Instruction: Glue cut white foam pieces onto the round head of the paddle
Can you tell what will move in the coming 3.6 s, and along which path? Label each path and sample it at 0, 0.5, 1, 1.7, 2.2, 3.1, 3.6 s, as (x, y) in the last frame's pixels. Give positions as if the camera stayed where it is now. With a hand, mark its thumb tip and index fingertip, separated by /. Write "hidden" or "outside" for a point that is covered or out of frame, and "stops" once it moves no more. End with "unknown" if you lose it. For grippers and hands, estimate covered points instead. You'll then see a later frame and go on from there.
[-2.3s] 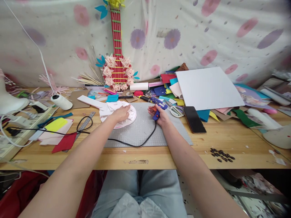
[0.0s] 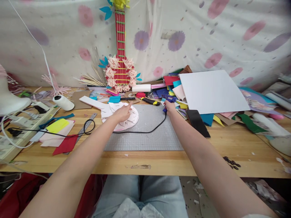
blue hot glue gun: (169, 101) (170, 103) (168, 99) (170, 105) (162, 106) (162, 110) (158, 115)
small white foam triangle: (163, 104) (163, 104) (163, 104) (162, 107) (154, 115) (140, 115) (137, 115)
left hand: (129, 113)/(132, 102) (132, 112)/(138, 102) (141, 126)/(147, 117) (141, 124)/(144, 115) (139, 123)/(143, 114) (143, 114)/(143, 113) (136, 113)/(136, 113)
right hand: (164, 103)/(165, 102) (165, 106)/(166, 105) (163, 100)/(164, 101) (165, 106)/(165, 107) (157, 110)/(157, 109) (158, 114)/(157, 112) (152, 118)/(155, 123)

